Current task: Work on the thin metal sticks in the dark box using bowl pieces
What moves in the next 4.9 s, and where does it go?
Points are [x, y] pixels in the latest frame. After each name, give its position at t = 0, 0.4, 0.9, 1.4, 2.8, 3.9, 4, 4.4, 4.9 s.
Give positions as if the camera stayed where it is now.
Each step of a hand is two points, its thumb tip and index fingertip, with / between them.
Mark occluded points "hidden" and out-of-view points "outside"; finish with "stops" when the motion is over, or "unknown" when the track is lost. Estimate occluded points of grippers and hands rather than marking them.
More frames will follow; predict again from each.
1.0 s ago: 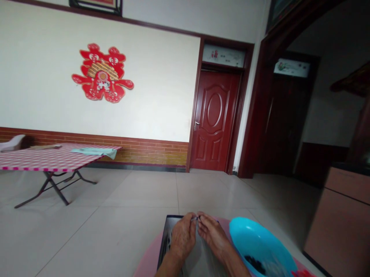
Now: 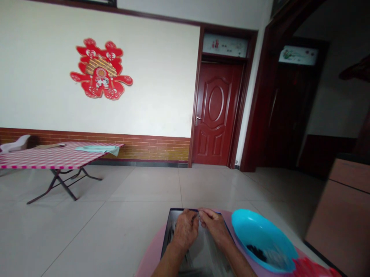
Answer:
clear pen barrel: [196, 215] [197, 213] [199, 216] [200, 218] [201, 221] [190, 210] [190, 209] [185, 214] hidden
left hand: [196, 216]/[201, 221] [196, 216]/[200, 215] [198, 217]/[202, 219] [199, 220]/[201, 219] [199, 222]/[202, 223] [190, 204]/[192, 213] [190, 204]/[192, 212] [190, 207]/[185, 202] unknown
right hand: [200, 212]/[197, 211] [201, 214]/[199, 212] [202, 210]/[202, 221] [203, 214]/[203, 222] [207, 211]/[204, 225] [204, 208]/[201, 225] [204, 208]/[201, 225] [199, 218]/[196, 235] [218, 199]/[212, 203]

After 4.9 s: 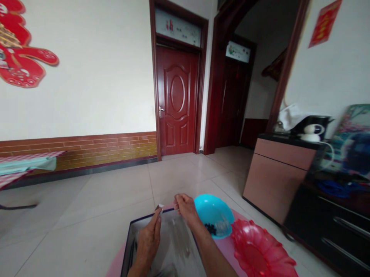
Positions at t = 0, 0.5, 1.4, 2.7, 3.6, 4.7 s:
clear pen cap: hidden hidden [169, 201] [166, 217] [162, 215] [165, 215]
right hand: [179, 196]/[174, 200] [216, 207]/[216, 209] [170, 199]/[168, 202] [170, 217]/[165, 216] [163, 212]/[161, 209] [170, 206]/[167, 206]

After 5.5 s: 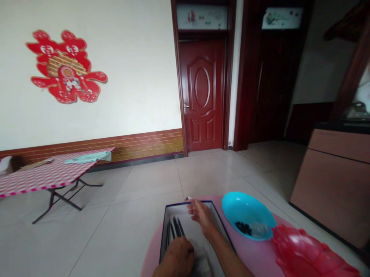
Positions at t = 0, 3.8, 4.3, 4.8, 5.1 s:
bunch of black pen refills: [177, 229] [189, 221] stops
right hand: [195, 199]/[191, 202] [194, 225]/[190, 223] [196, 234]/[192, 235] unknown

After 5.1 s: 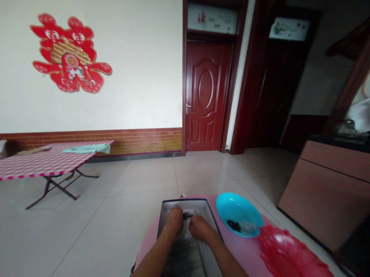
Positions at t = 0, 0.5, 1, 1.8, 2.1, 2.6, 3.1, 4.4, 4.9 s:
clear pen barrel: hidden hidden hidden hidden [195, 215] [194, 214] [198, 212] [181, 200] [171, 199]
left hand: [178, 217]/[181, 214] [179, 217]/[182, 214] [176, 214]/[179, 213] [179, 214]/[182, 213] [178, 214]/[181, 211] [177, 212]/[180, 211] [176, 215]/[180, 211] [181, 200]/[183, 197] [171, 196]/[172, 193]
right hand: [189, 225]/[188, 224] [199, 238]/[191, 237] [199, 239]/[191, 235] [212, 218]/[207, 217] [197, 223]/[197, 222] [200, 221]/[197, 212] [201, 222]/[198, 215] [230, 202]/[224, 202] [191, 219]/[187, 222]

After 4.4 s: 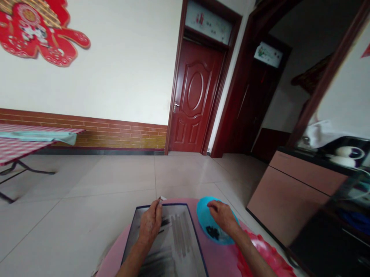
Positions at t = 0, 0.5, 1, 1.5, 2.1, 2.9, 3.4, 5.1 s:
clear pen barrel: [158, 205] [147, 204] [147, 201] [155, 201] [159, 206] [160, 215] [164, 209] [160, 208]
single black pen refill: hidden hidden hidden [167, 195] [170, 202] [170, 208] hidden hidden
left hand: [159, 205]/[161, 201] [147, 201]/[149, 197] [147, 201]/[149, 196] [152, 204]/[154, 198] [159, 207]/[164, 203] [166, 211]/[170, 207] [164, 212]/[167, 198] [161, 210]/[164, 201]
right hand: [211, 207]/[205, 207] [168, 227]/[163, 230] [165, 223]/[161, 225] [166, 210]/[165, 201] [183, 198]/[178, 197] [182, 198]/[183, 196] [169, 208]/[163, 203] unknown

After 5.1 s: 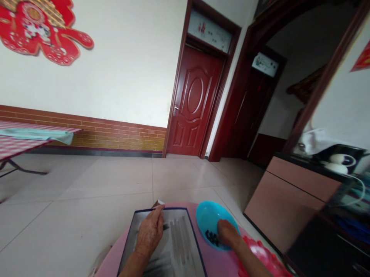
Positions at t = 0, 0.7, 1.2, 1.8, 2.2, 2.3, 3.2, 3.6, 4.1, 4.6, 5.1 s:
clear pen barrel: [160, 212] [162, 214] [165, 211] [165, 215] stops
small black pen tip: hidden [205, 215] [189, 214] [167, 213] [167, 213] [167, 212] [168, 213] hidden hidden hidden hidden
left hand: [161, 215]/[164, 206] [163, 215]/[165, 208] [163, 216]/[167, 208] [164, 217]/[168, 212] [162, 216]/[166, 213] [162, 216]/[167, 213] [163, 218]/[169, 212] [163, 219]/[168, 216] [164, 220]/[169, 218] [164, 221]/[169, 220] [164, 221]/[168, 221]

